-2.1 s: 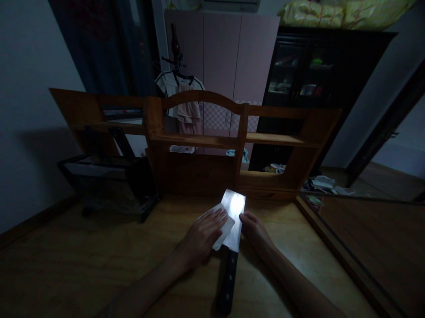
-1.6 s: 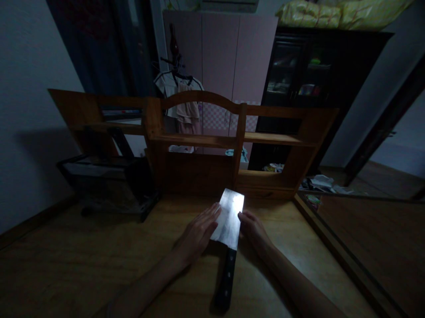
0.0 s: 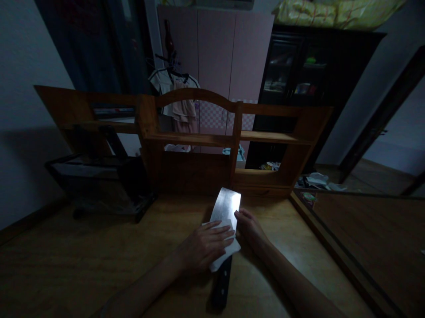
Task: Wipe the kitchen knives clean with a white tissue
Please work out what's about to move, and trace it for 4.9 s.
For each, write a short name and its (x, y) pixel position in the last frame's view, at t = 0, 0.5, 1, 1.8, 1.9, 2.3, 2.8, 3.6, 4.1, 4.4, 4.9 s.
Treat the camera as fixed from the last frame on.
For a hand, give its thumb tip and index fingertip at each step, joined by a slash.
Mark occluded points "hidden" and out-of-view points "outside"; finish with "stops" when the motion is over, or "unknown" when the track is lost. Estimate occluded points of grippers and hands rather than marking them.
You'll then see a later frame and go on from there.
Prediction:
steel cleaver with black handle: (226, 231) (227, 233) (226, 232) (224, 231) (226, 233) (225, 234) (222, 236) stops
white tissue: (223, 246) (216, 232) (223, 236) (212, 207) (221, 219) (225, 232) (224, 206) (219, 198) (216, 194) (228, 206) (216, 201)
left hand: (225, 253)/(240, 241) (216, 234)/(227, 225) (224, 247)/(236, 230) (213, 224)/(218, 203) (221, 237)/(231, 215) (225, 258)/(239, 238) (225, 211)/(231, 198) unknown

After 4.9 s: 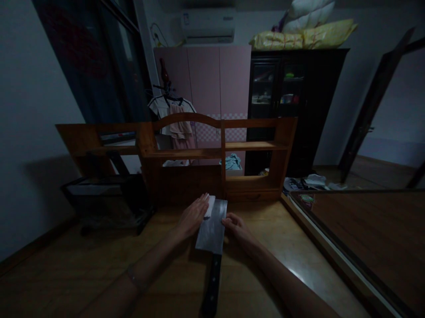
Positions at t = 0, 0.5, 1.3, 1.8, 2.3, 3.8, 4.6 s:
white tissue: (208, 207) (227, 213) (210, 205) (218, 252) (202, 226) (217, 252) (210, 220)
left hand: (208, 206)/(212, 197) (230, 217)/(237, 209) (211, 206)/(214, 196) (216, 256)/(232, 247) (197, 226)/(209, 214) (218, 264)/(232, 246) (218, 229)/(217, 212)

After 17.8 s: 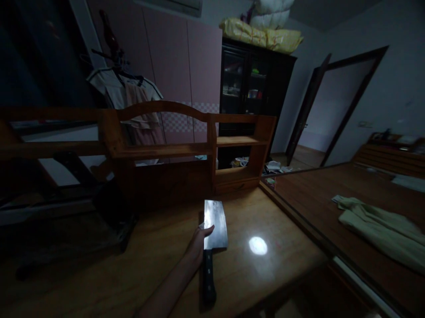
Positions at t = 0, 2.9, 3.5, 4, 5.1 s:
steel cleaver with black handle: (214, 238) (214, 238) (210, 234) (213, 237) (205, 240)
white tissue: (201, 227) (201, 227) (195, 218) (197, 217) (203, 202)
left hand: (215, 227)/(215, 223) (213, 227)/(213, 223) (210, 227)/(212, 222) (214, 227)/(212, 218) (203, 215)/(203, 212)

